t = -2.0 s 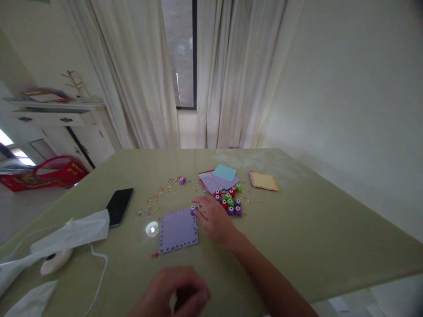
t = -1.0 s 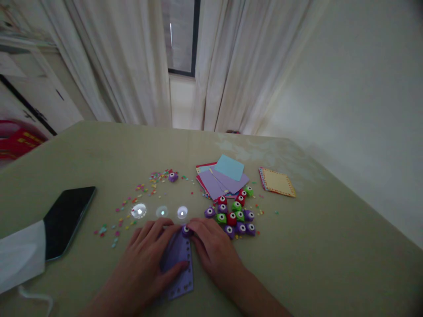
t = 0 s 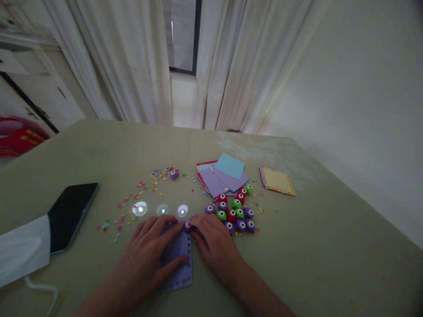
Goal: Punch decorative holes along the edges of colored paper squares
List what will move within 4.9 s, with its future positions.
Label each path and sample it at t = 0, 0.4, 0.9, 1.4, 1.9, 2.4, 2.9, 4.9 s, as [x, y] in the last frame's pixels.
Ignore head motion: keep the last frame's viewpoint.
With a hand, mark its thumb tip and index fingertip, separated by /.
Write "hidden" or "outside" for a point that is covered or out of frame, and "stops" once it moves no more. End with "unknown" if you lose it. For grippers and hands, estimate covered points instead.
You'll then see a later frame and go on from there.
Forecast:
purple paper square with punched edges: [178, 254] [177, 252] [175, 254] [175, 254] [176, 259] [176, 268] [177, 260] [284, 192]
small purple craft punch: [188, 226] [188, 226] [192, 223] [197, 221] [209, 218] hidden hidden hidden
left hand: [181, 252]/[185, 226] [181, 253]/[184, 225] [179, 256]/[184, 226] [178, 254]/[184, 226] [174, 262]/[182, 226] [169, 260]/[171, 230] [173, 251]/[174, 220] [185, 236]/[186, 231]
right hand: [193, 232]/[186, 227] [194, 232]/[186, 227] [197, 229]/[191, 224] [203, 228]/[195, 219] [207, 219]/[207, 214] [211, 213]/[207, 211] [207, 222]/[198, 225] [292, 174]/[293, 175]

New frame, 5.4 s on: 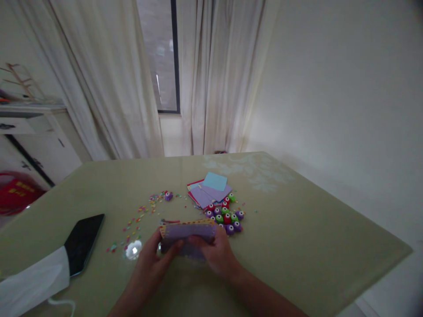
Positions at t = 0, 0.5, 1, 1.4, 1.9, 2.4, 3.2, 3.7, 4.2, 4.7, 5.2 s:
purple paper square with punched edges: [188, 236] [187, 242] [187, 237] [187, 237] [194, 238] [200, 233] [195, 231] [195, 236] [186, 244] [190, 245] [190, 245]
stack of punched colored paper squares: [188, 231] [187, 238] [187, 236] [188, 236] [183, 243] [184, 250] [183, 250] [178, 247] stops
left hand: [180, 239]/[176, 227] [176, 237]/[179, 234] [181, 242]/[183, 233] [182, 242]/[181, 237] [174, 237]/[176, 255] [180, 247]/[161, 251] [182, 248]/[163, 261] [172, 240]/[152, 228] [175, 244]/[178, 237] [178, 257]/[174, 238] [178, 258]/[172, 232]
right hand: [187, 239]/[190, 226] [191, 237]/[198, 226] [188, 241]/[195, 228] [191, 235]/[194, 227] [197, 228]/[196, 222] [193, 232]/[189, 226] [191, 235]/[188, 231] [192, 233]/[189, 228] [193, 233]/[191, 226] [191, 236]/[189, 228] [190, 236]/[188, 229]

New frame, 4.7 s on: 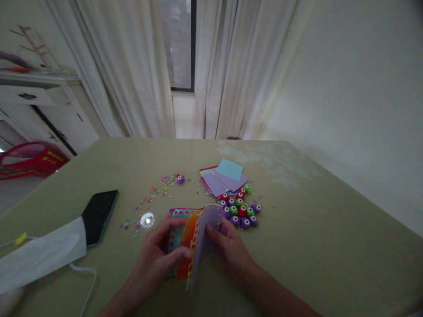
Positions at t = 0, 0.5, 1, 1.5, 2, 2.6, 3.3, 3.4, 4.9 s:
purple paper square with punched edges: [206, 238] [205, 238] [197, 230] [195, 225] [276, 180] [281, 183] stops
stack of punched colored paper squares: [190, 240] [189, 240] [197, 227] [195, 223] [276, 181] [281, 184] stops
stack of plain colored paper squares: [221, 181] [221, 181] [221, 181] [221, 181] [221, 181] [221, 181] [221, 181] [221, 181] [209, 187]
light blue paper square: [230, 170] [230, 170] [230, 170] [230, 170] [230, 170] [230, 170] [224, 172] [224, 172] [213, 178]
left hand: [192, 249]/[187, 227] [192, 251]/[185, 220] [190, 229]/[178, 200] [190, 224]/[187, 215] [189, 222]/[189, 213] [190, 222]/[195, 216] [192, 225]/[196, 218] [192, 225]/[196, 217] [186, 216]/[192, 215]
right hand: [206, 227]/[202, 217] [205, 227]/[201, 217] [203, 230]/[208, 221] [205, 229]/[207, 225] [279, 175]/[281, 176] [244, 169]/[246, 165] [230, 176]/[233, 176] [229, 175]/[235, 174] [220, 188]/[222, 174]

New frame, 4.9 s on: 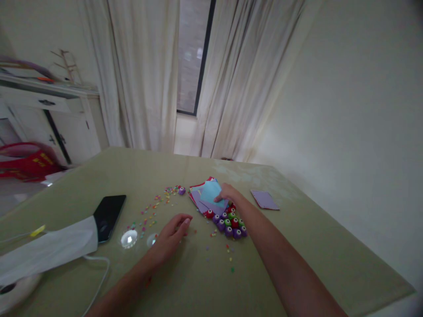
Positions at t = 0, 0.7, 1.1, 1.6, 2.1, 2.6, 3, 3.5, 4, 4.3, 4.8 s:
stack of plain colored paper squares: [206, 200] [198, 204] [194, 217] [195, 215] [196, 216] [195, 216] [195, 217] [195, 215] [193, 213] [193, 218] [210, 211]
light blue paper square: [211, 192] [211, 207] [204, 212] [201, 212] [201, 218] [201, 222] [202, 227] [198, 224] [194, 238] [194, 238] [191, 221]
left hand: [192, 218]/[193, 220] [188, 221]/[186, 213] [187, 221]/[183, 213] [191, 225]/[182, 212] [191, 226]/[185, 218] [188, 224]/[185, 219] [189, 225]/[186, 221] [191, 227]/[183, 209] [184, 222]/[172, 203] [183, 221]/[173, 204] [180, 215]/[177, 214]
right hand: [216, 201]/[218, 189] [208, 214]/[211, 210] [201, 221]/[207, 209] [195, 225]/[213, 199] [199, 220]/[212, 200] [198, 221]/[214, 199] [198, 221]/[214, 198] [195, 223]/[212, 200] [195, 221]/[209, 201] [197, 220]/[210, 203] [218, 207]/[217, 206]

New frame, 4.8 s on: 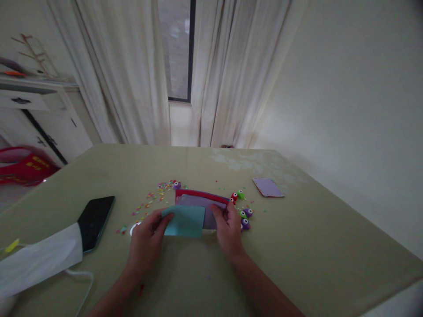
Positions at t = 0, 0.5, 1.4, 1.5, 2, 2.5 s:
stack of plain colored paper squares: [206, 208] [214, 176] stops
light blue paper square: [184, 221] [167, 217] [204, 271] [201, 271] [201, 278] [201, 278]
bunch of purple, red and green craft punches: [242, 211] [242, 211] [231, 215] [232, 215] [239, 218] [225, 216]
left hand: [172, 216]/[171, 213] [157, 204]/[159, 210] [190, 247]/[195, 223] [188, 242]/[191, 220] [235, 240]/[231, 205] [225, 223]/[219, 200]
right hand: [215, 203]/[214, 201] [217, 165]/[220, 167] [235, 202]/[235, 193] [238, 199]/[238, 192] [234, 194]/[234, 187] [219, 197]/[217, 193]

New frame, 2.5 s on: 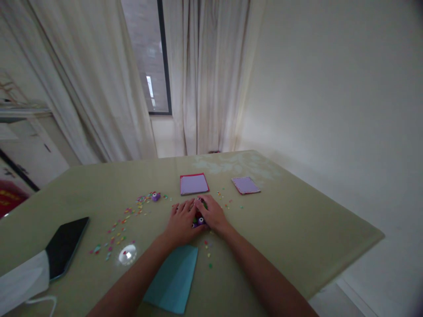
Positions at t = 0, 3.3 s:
light blue paper square: [173, 277] [112, 289]
bunch of purple, red and green craft punches: [200, 217] [150, 214]
left hand: [204, 224]/[198, 204] [105, 310]/[114, 270]
right hand: [196, 200]/[195, 197] [200, 269]/[193, 238]

